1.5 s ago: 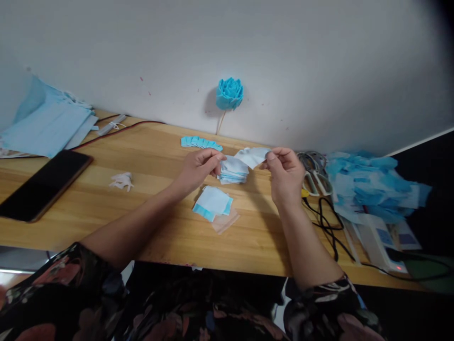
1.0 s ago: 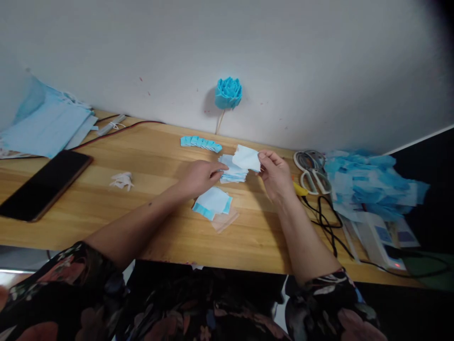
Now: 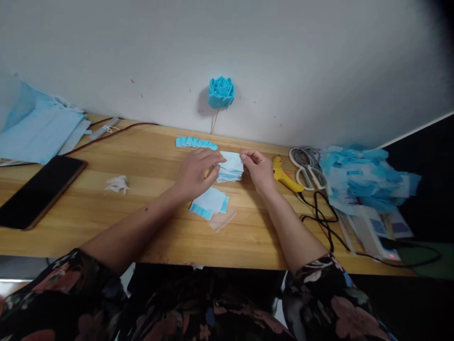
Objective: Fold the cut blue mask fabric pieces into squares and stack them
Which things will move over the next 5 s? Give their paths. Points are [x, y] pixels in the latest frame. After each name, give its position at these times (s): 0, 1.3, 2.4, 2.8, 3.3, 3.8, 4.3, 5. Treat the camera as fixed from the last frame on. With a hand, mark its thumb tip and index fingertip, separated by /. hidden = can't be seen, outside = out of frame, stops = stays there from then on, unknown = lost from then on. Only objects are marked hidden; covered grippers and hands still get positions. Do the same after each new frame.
blue and white mask fabric piece: [211, 200] [211, 200] [211, 200] [216, 188] [227, 168] [234, 170] stops
left hand: [218, 166]/[226, 164] [220, 175]/[227, 175] [219, 163]/[225, 166] [223, 160]/[233, 162] [230, 181]/[230, 151] [230, 179]/[233, 171] [227, 171]/[222, 179] [225, 166]/[219, 176]
right hand: [240, 155]/[241, 156] [232, 170]/[231, 161] [214, 193]/[215, 193] [221, 182]/[218, 178] [236, 163]/[235, 162] [239, 159]/[239, 165] [237, 161]/[238, 167] [260, 161]/[256, 167]

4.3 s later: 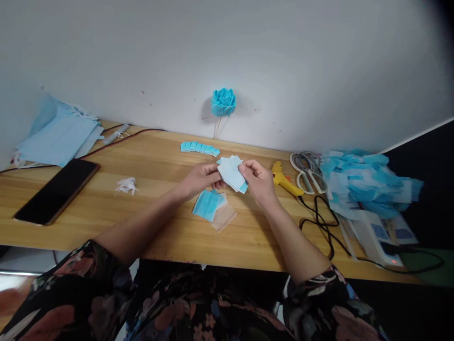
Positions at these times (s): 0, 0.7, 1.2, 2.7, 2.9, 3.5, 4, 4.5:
blue and white mask fabric piece: [232, 173] [235, 171] [297, 166] [228, 166] [227, 166] [228, 165] [228, 171] [235, 177]
blue mask fabric rectangle: hidden [257, 177] [231, 235] stops
left hand: [229, 174]/[224, 182] [227, 170]/[221, 179] [226, 213]/[227, 209] [224, 164]/[221, 180] [229, 178]/[222, 184] [226, 180]/[221, 185] [226, 184]/[221, 188] [231, 181]/[220, 187]
right hand: [238, 165]/[239, 171] [258, 166]/[255, 171] [279, 152]/[265, 158] [238, 165]/[239, 172] [237, 166]/[238, 173] [241, 165]/[238, 174] [249, 161]/[239, 160] [243, 165]/[240, 168]

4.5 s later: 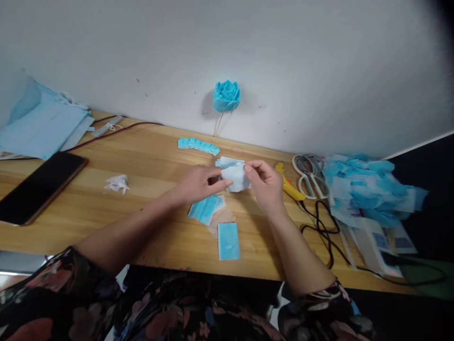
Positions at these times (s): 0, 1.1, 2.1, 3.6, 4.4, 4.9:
blue and white mask fabric piece: [236, 178] [226, 165] [231, 171] [227, 175] [232, 172] [232, 172]
left hand: [231, 183]/[219, 189] [224, 163]/[225, 170] [228, 170]/[221, 177] [220, 162]/[214, 167] [213, 148]/[216, 159] [221, 157]/[217, 167]
right hand: [244, 167]/[242, 169] [244, 173]/[234, 177] [236, 171]/[235, 182] [231, 175]/[233, 188] [237, 171]/[237, 183] [235, 171]/[238, 185]

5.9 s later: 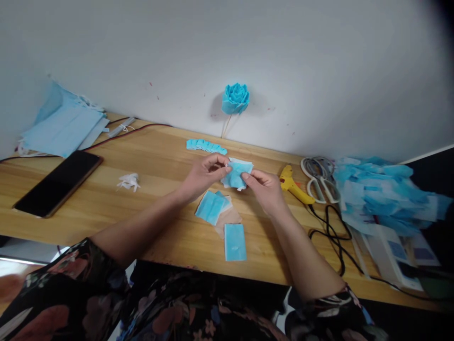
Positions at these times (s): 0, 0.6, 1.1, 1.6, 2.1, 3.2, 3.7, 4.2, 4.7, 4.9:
blue and white mask fabric piece: [239, 174] [241, 175] [240, 175] [236, 173] [238, 173] [237, 179] [246, 172] [257, 166] [254, 165] [251, 165]
left hand: [234, 169]/[227, 170] [237, 176]/[231, 177] [235, 174]/[232, 172] [224, 163]/[221, 168] [229, 163]/[229, 167] [231, 177]/[234, 158] [229, 163]/[234, 161] [227, 166]/[230, 158] [125, 167]/[129, 170] [118, 166]/[124, 170]
right hand: [241, 174]/[240, 184] [243, 171]/[240, 180] [241, 173]/[240, 184] [239, 174]/[241, 187] [241, 172]/[243, 186] [247, 170]/[243, 171] [258, 162]/[254, 169] [271, 157]/[266, 166] [268, 157]/[265, 164] [264, 157]/[262, 165]

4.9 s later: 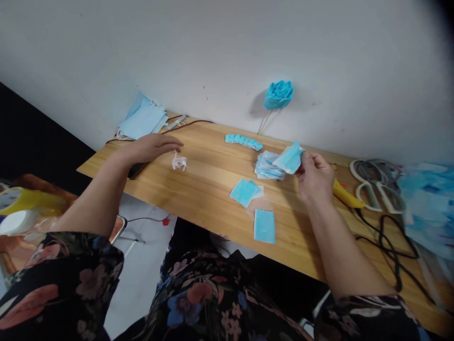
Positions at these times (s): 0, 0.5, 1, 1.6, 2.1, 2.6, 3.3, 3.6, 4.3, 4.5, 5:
blue and white mask fabric piece: [289, 158] [293, 159] [297, 169] [279, 168] [275, 168] [278, 167] [279, 163] [281, 162] [276, 164] [276, 165] [279, 162]
left hand: [179, 148]/[180, 153] [208, 148]/[213, 126] [289, 149]/[295, 167] [273, 142]/[274, 161] [277, 156]/[268, 161] [274, 154]/[268, 162] [270, 150]/[268, 150] [268, 154]/[268, 155] [269, 152]/[264, 162] [268, 152]/[264, 160] [274, 144]/[267, 162]
right hand: [305, 150]/[302, 159] [308, 150]/[303, 159] [309, 155]/[300, 161] [289, 159]/[286, 156] [285, 161]/[282, 154] [288, 158]/[285, 150] [286, 159]/[283, 168] [288, 158]/[285, 167] [282, 161]/[281, 171] [282, 161]/[280, 170] [287, 158]/[285, 169]

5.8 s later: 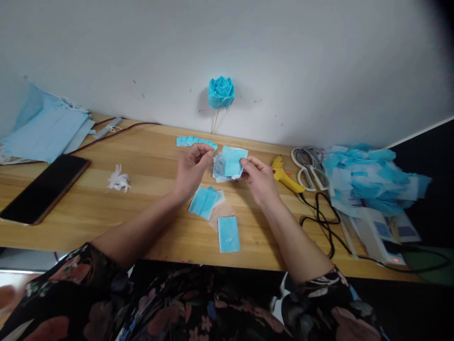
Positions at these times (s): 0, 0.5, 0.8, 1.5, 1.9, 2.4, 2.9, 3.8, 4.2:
blue and white mask fabric piece: [231, 163] [233, 164] [233, 163] [225, 179] [224, 176] stops
left hand: [214, 152]/[213, 153] [236, 180]/[237, 171] [232, 173]/[233, 174] [231, 162]/[227, 167] [222, 156]/[221, 164] [174, 126]/[173, 132] [108, 167]/[109, 175] [101, 169]/[113, 168] [125, 155]/[131, 150]
right hand: [240, 159]/[240, 167] [239, 159]/[238, 153] [237, 159]/[236, 150] [233, 170]/[232, 171] [232, 171]/[232, 173] [232, 170]/[231, 171] [228, 172]/[229, 171] [231, 169]/[232, 169] [231, 170]/[230, 169]

